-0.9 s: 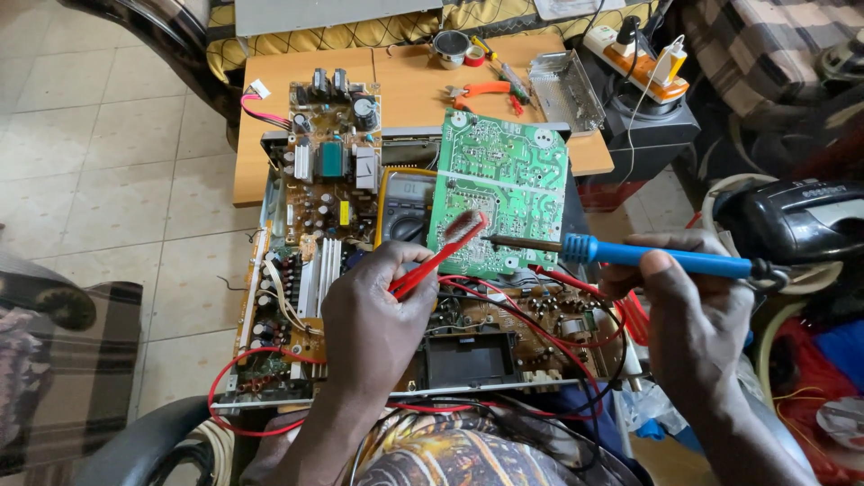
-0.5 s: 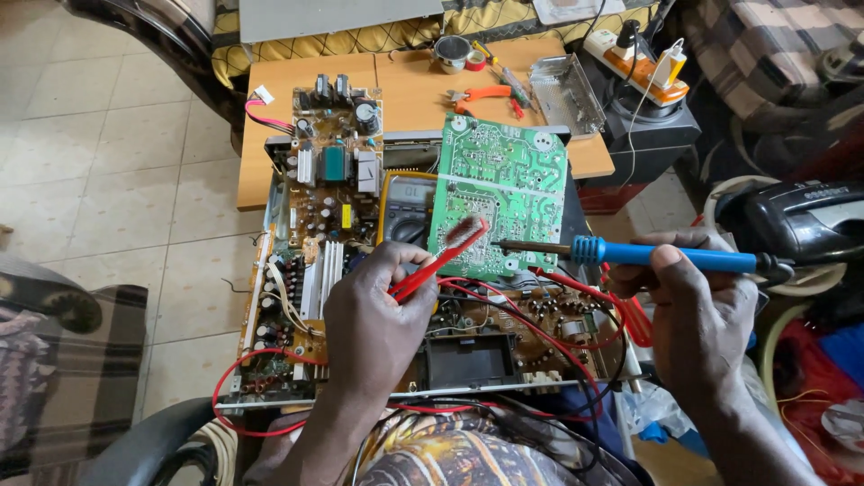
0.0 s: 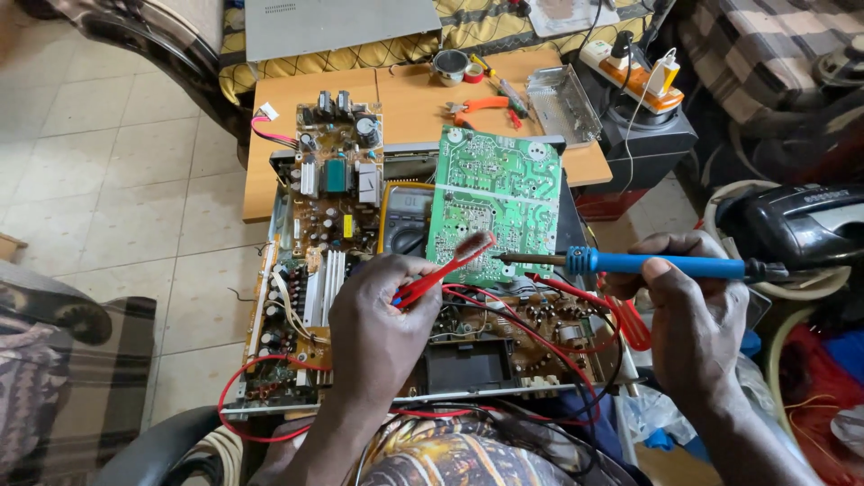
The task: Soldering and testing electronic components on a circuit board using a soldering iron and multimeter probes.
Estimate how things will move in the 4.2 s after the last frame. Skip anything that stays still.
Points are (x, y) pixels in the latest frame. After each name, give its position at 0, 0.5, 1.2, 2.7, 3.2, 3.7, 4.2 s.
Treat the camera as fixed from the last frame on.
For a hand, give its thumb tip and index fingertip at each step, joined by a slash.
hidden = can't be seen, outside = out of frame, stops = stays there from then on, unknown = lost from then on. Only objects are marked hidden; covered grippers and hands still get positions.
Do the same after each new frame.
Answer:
red toothbrush: (444, 270) (408, 261) (414, 268) (405, 264) stops
blue soldering iron: (629, 263) (636, 258) (639, 255) (639, 254) (641, 251) (650, 245) (653, 238)
left hand: (435, 286)/(432, 277) (414, 272)/(405, 264) (418, 276)/(409, 266) (410, 270)/(403, 256) (407, 273)/(401, 264) (406, 275)/(399, 260) (407, 265)/(403, 257)
right hand: (653, 268)/(646, 252) (656, 259)/(647, 249) (658, 253)/(647, 245) (662, 252)/(658, 246) (667, 253)/(659, 246) (681, 245)/(664, 242) (684, 235)/(671, 230)

